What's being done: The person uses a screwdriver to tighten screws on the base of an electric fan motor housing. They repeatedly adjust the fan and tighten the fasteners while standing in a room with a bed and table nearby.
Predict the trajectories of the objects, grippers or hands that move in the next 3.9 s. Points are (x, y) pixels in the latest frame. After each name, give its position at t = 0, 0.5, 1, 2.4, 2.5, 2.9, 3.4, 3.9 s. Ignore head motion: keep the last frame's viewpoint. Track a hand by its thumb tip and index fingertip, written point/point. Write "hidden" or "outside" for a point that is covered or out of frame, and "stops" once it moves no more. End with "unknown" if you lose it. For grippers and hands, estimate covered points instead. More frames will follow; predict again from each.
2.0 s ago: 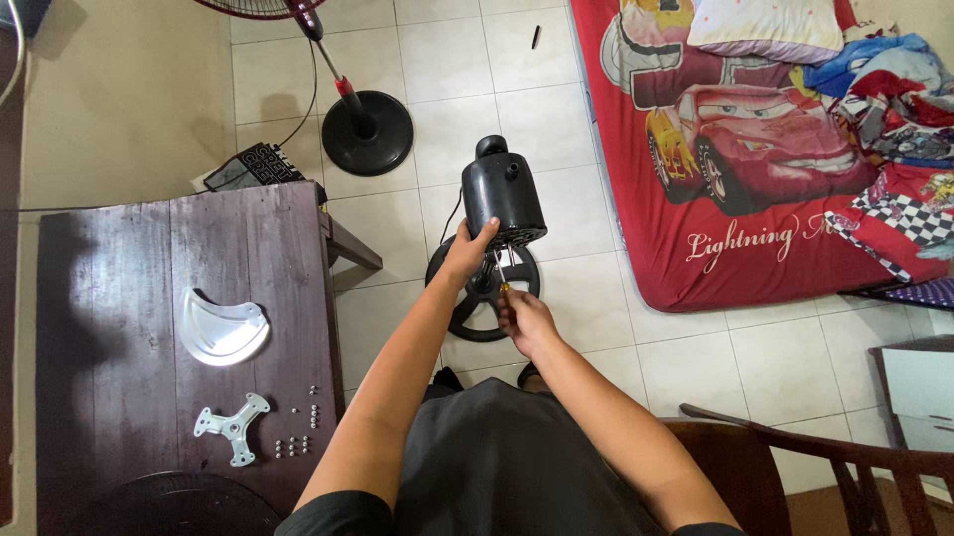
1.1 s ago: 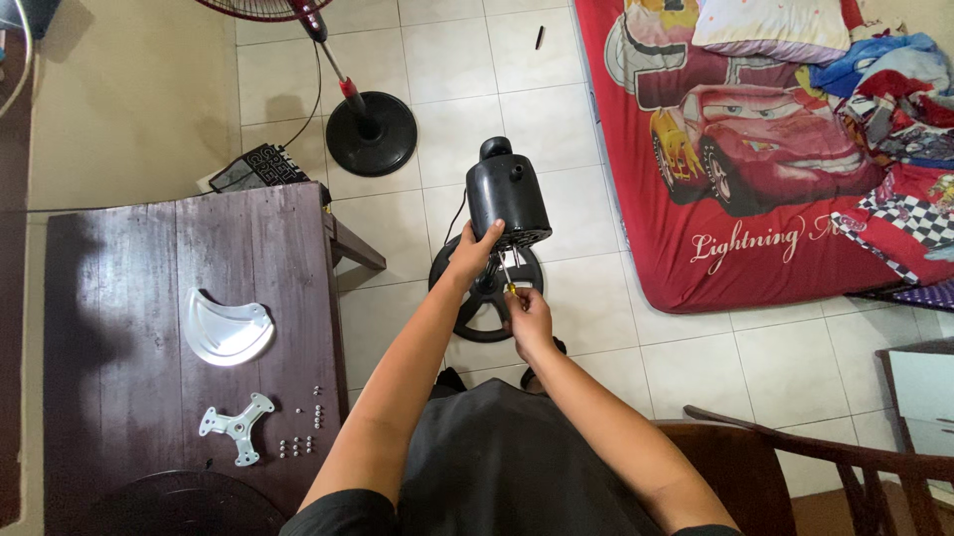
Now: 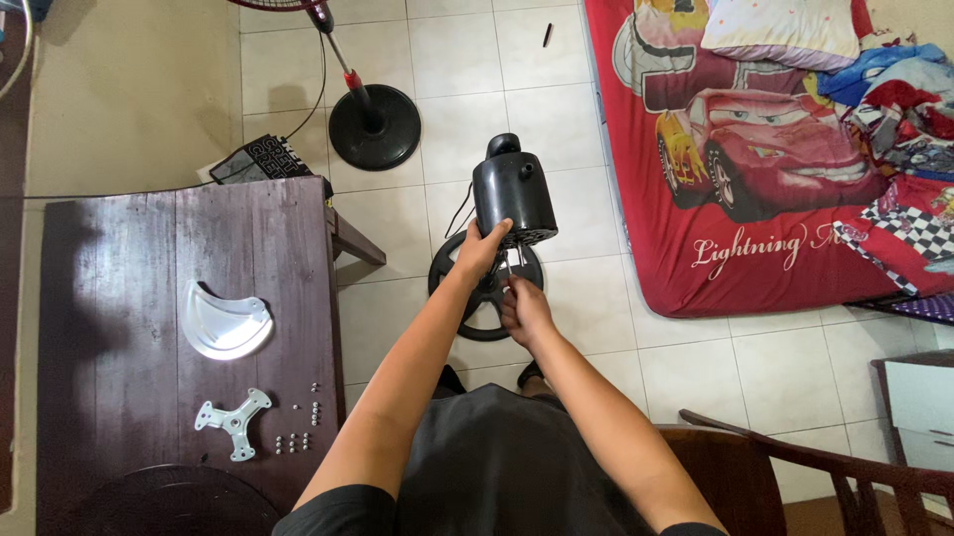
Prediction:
black fan motor housing on stand: (514, 199) (521, 208) (530, 220) stops
yellow-handled screwdriver: (510, 283) (541, 292) (579, 234) stops
left hand: (507, 223)/(483, 218) (517, 230)/(489, 220) (530, 246)/(498, 230) (532, 253)/(496, 226) (532, 251)/(495, 224) (539, 253)/(496, 222) (535, 253)/(495, 223) (531, 245)/(504, 231)
right hand: (515, 279)/(507, 287) (540, 295)/(543, 302) (563, 239)/(565, 220) (576, 243)/(574, 227) (573, 244)/(574, 226) (564, 251)/(575, 218) (564, 249)/(574, 223) (570, 239)/(572, 238)

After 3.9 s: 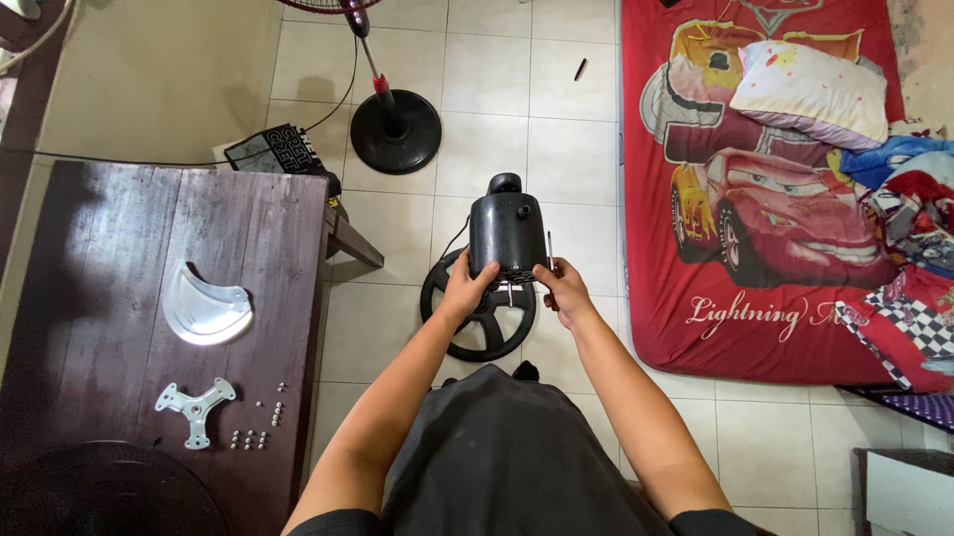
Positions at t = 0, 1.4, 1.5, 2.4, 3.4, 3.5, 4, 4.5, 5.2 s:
black fan motor housing on stand: (507, 235) (504, 240) (504, 240) (477, 252) stops
yellow-handled screwdriver: (552, 265) (553, 261) (555, 263) (494, 315) (240, 407) (232, 423) (247, 408) (276, 375) (441, 385)
left hand: (497, 264)/(476, 246) (485, 267)/(471, 221) (488, 280)/(469, 224) (440, 277)/(442, 269) (201, 445)/(193, 437) (195, 468)/(186, 460) (214, 475)/(202, 465) (246, 435)/(227, 425) (417, 386)/(418, 380)
right hand: (535, 265)/(540, 266) (531, 279)/(541, 252) (534, 278)/(541, 252) (485, 330)/(498, 305) (248, 420)/(249, 408) (239, 432)/(237, 421) (255, 405)/(252, 400) (268, 395)/(276, 387) (431, 390)/(433, 378)

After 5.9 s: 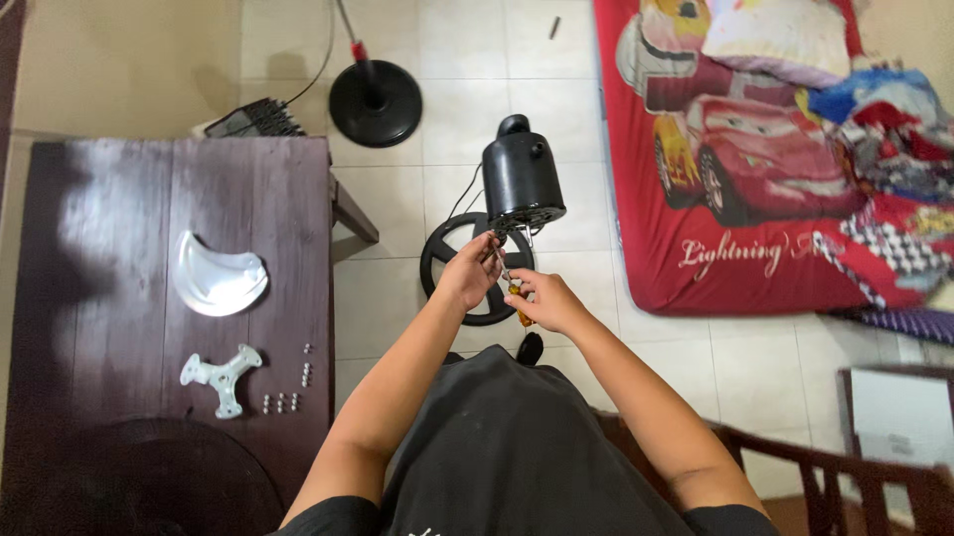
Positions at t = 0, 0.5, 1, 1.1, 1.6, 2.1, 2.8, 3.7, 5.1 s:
yellow-handled screwdriver: (513, 289) (531, 288) (535, 288) (535, 287) (536, 272) (534, 269) (537, 262) stops
small metal screw: (493, 246) (507, 252) (510, 251) (513, 250) hidden hidden hidden hidden hidden
left hand: (483, 236)/(490, 235) (495, 247)/(502, 247) (501, 249)/(510, 250) (506, 250)/(514, 254) (519, 237)/(522, 241) (524, 236)/(524, 239) (523, 233)/(519, 237) (512, 243)/(518, 240) (518, 243)/(540, 218)
right hand: (506, 299)/(510, 274) (528, 302)/(528, 276) (529, 300)/(529, 276) (529, 298)/(529, 276) (528, 278)/(532, 276) (526, 275)/(533, 269) (528, 270)/(535, 259) (531, 273)/(542, 273) (536, 272)/(543, 269)

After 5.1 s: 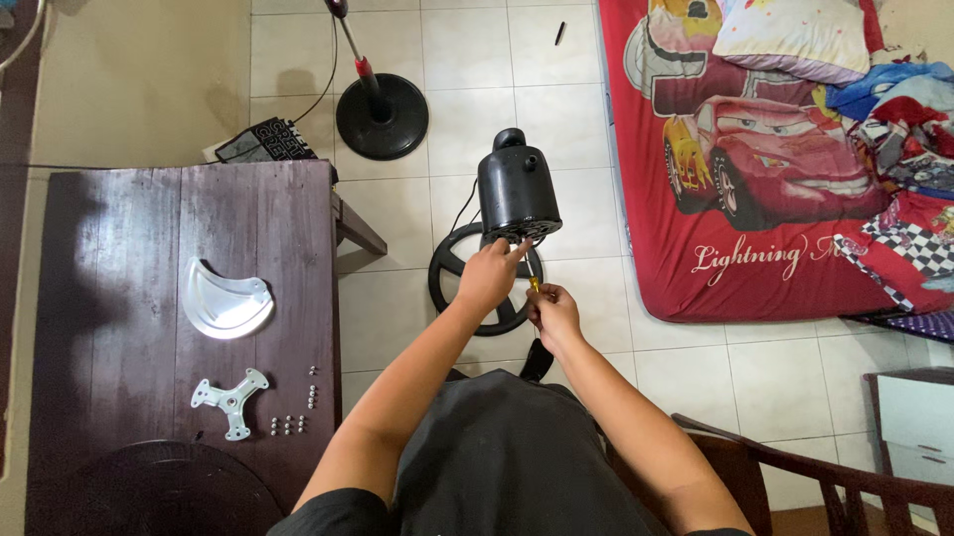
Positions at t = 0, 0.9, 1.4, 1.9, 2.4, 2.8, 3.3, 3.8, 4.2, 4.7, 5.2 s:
left hand: (507, 264)/(528, 238) (501, 242)/(501, 229) (483, 245)/(480, 145) (480, 239)/(476, 139) (482, 239)/(479, 141) (486, 238)/(475, 142) stops
right hand: (529, 291)/(536, 288) (523, 285)/(519, 287) (526, 285)/(511, 289) (520, 285)/(514, 287) (519, 284)/(516, 286) (513, 281)/(525, 279) (519, 282)/(530, 282) (521, 282)/(530, 282) (541, 278)/(526, 283) (535, 276)/(521, 287) (529, 274)/(527, 279)

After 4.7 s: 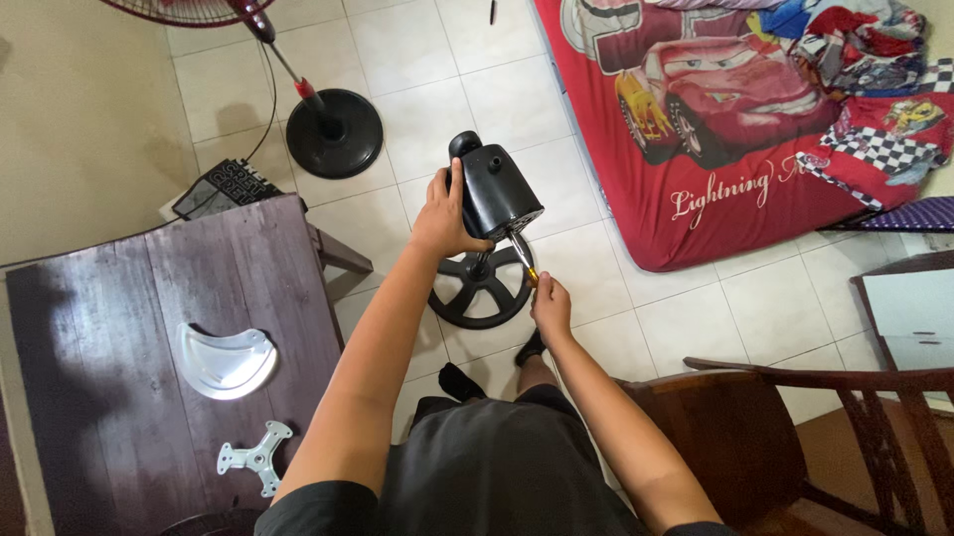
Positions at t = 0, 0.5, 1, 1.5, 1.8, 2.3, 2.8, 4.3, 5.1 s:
yellow-handled screwdriver: (531, 274) (532, 270) (530, 276) (526, 278) (529, 278) (528, 270) (528, 258) (527, 252) (528, 245)
left hand: (488, 249)/(450, 158) (488, 250)/(451, 159) (490, 249)/(450, 160) (489, 254)/(450, 165) (483, 255)/(446, 166) (485, 253)/(441, 164) (491, 248)/(480, 155) stops
right hand: (541, 273)/(529, 286) (535, 274)/(534, 278) (523, 284)/(530, 282) (528, 282)/(519, 288) (527, 287)/(536, 282) (529, 277)/(531, 270) (527, 264)/(530, 259) (528, 257)/(524, 257) (532, 264)/(528, 242)

